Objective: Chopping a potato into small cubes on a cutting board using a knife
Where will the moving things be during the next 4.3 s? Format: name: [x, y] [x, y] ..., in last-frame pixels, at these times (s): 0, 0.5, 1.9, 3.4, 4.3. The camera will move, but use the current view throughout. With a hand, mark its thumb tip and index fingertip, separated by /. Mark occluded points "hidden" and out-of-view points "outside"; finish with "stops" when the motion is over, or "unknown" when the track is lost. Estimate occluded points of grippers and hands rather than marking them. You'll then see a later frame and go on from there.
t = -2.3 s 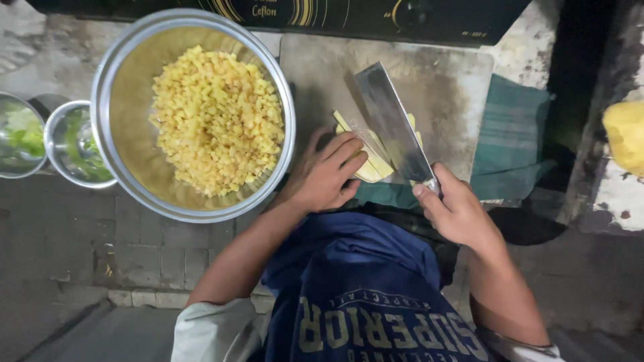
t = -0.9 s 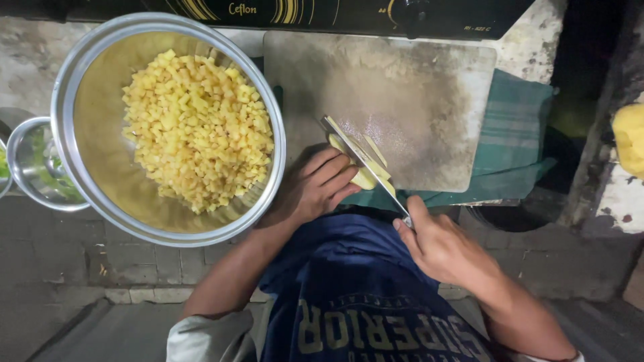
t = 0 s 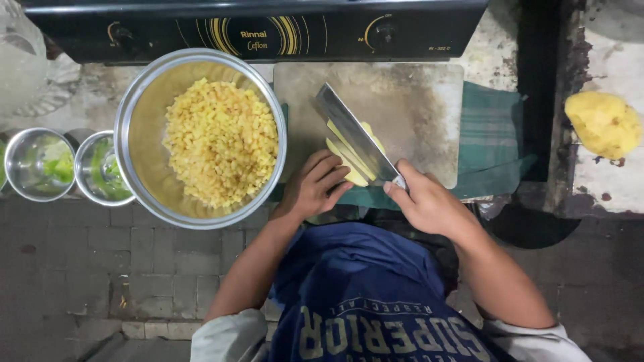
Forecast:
steel cleaver knife: [359, 138] [351, 161] [342, 155] [334, 142] [333, 154]
bundle of potato strips: [351, 156] [356, 154] [351, 149] [345, 144] [348, 149]
left hand: [353, 185]/[350, 172] [354, 179]/[352, 169] [346, 172]/[345, 167] stops
right hand: [387, 188]/[394, 183] [384, 210]/[393, 207] [371, 199]/[380, 196] [365, 185]/[375, 181] [369, 196]/[376, 190]

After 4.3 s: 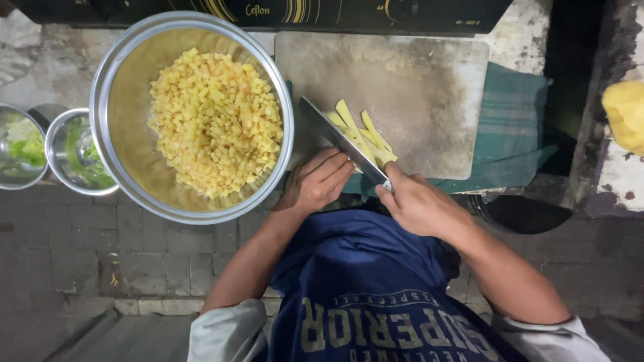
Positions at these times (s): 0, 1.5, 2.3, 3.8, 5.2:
steel cleaver knife: [344, 144] [390, 137] [382, 124] [377, 101] [459, 145]
bundle of potato strips: [362, 141] [361, 152] [355, 157] [365, 143] [375, 134]
bunch of long potato sticks: hidden hidden hidden [397, 98] [328, 59]
stack of sliced potato pieces: hidden [404, 128] [393, 103] [420, 61] [420, 61]
left hand: [356, 170]/[357, 164] [344, 168]/[350, 155] [349, 159]/[354, 146] [380, 114]/[394, 93] [369, 149]/[373, 127]
right hand: [382, 192]/[389, 185] [420, 194]/[426, 201] [422, 166]/[431, 163] [420, 149]/[428, 130] [470, 212]/[481, 193]

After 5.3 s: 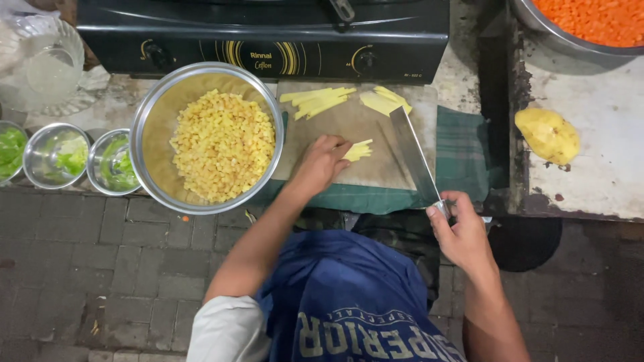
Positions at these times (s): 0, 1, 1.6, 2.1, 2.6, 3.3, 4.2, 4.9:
steel cleaver knife: [416, 158] [403, 159] [403, 162] [402, 157] [392, 157] [373, 125] [371, 119] [370, 131]
bundle of potato strips: [354, 152] [371, 156] [371, 156] [369, 152] [373, 147] [371, 145] stops
left hand: [351, 163]/[352, 145] [367, 170]/[364, 148] [372, 168]/[373, 154] [371, 165]/[368, 155] [375, 158]/[371, 155] [371, 152]/[370, 152] [373, 155]/[372, 152] [372, 147]/[371, 147]
right hand: [432, 213]/[441, 198] [416, 212]/[421, 199] [425, 210]/[423, 196] [427, 203]/[423, 187] [414, 204]/[411, 188] [392, 171]/[400, 173] [393, 158]/[401, 162] [391, 173]/[401, 176]

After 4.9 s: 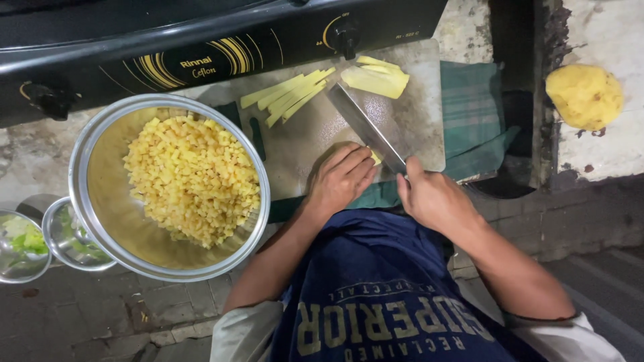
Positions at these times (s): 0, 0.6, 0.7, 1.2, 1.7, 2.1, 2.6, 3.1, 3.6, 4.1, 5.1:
left hand: [378, 165]/[375, 161] [374, 175]/[373, 170] [373, 173]/[371, 170] [373, 172]/[371, 169] [370, 174]/[369, 173] [369, 170]/[366, 170] [375, 174]/[370, 170] [375, 169]/[372, 165] [373, 176]/[369, 173] [368, 173]/[365, 172] [372, 176]/[369, 174]
right hand: [402, 182]/[412, 178] [402, 184]/[414, 178] [402, 188]/[411, 180] [391, 175]/[401, 168] [399, 183]/[409, 178] [388, 183]/[402, 178] [406, 171]/[408, 154] [395, 185]/[406, 180] [395, 174]/[403, 168] [394, 192]/[406, 186] [393, 192]/[404, 186]

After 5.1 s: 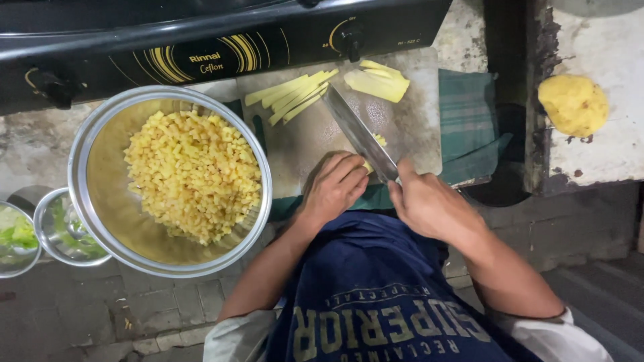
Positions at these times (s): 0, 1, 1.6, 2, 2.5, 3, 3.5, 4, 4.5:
steel cleaver knife: [360, 133] [357, 130] [352, 129] [355, 132] [351, 135] [346, 129] [347, 137] [344, 128] [349, 139]
bundle of potato strips: [367, 166] [361, 169] [359, 167] [356, 175] [354, 170] [357, 174] stops
left hand: [372, 174]/[369, 171] [365, 179]/[362, 173] [364, 176]/[361, 170] [361, 185]/[357, 173] [359, 179]/[357, 174] [360, 184]/[358, 177] stops
right hand: [392, 190]/[402, 185] [387, 184]/[395, 180] [378, 184]/[390, 181] [391, 182]/[396, 177] [381, 193]/[392, 188] [377, 183]/[386, 178] [374, 196]/[386, 191] [372, 182]/[382, 178] [379, 193]/[389, 189]

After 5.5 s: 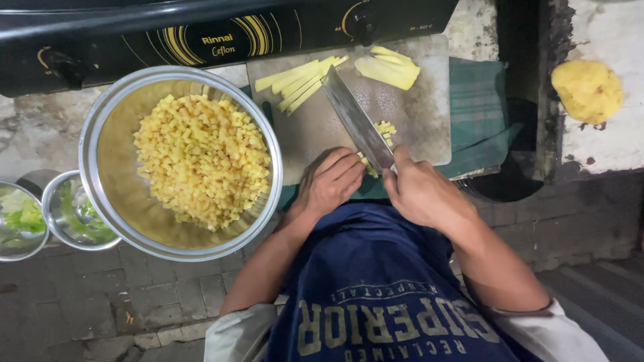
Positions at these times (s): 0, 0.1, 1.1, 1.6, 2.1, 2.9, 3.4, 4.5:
steel cleaver knife: [358, 120] [359, 123] [357, 116] [352, 119] [355, 115] [347, 113] [367, 105] [368, 104]
bundle of potato strips: [366, 164] [365, 163] [362, 164] [360, 161] [359, 162] [356, 160] [377, 157] [386, 158]
left hand: [368, 174]/[367, 164] [367, 174]/[367, 165] [362, 175]/[362, 168] [364, 172]/[364, 164] [362, 177]/[360, 167] [359, 172]/[359, 159] [386, 165]/[380, 153] [387, 150]/[383, 149]
right hand: [388, 175]/[398, 170] [387, 178]/[398, 175] [390, 171]/[397, 163] [378, 176]/[389, 173] [384, 168]/[394, 163] [372, 171]/[381, 167] [394, 163]/[404, 159] [395, 162]/[406, 156]

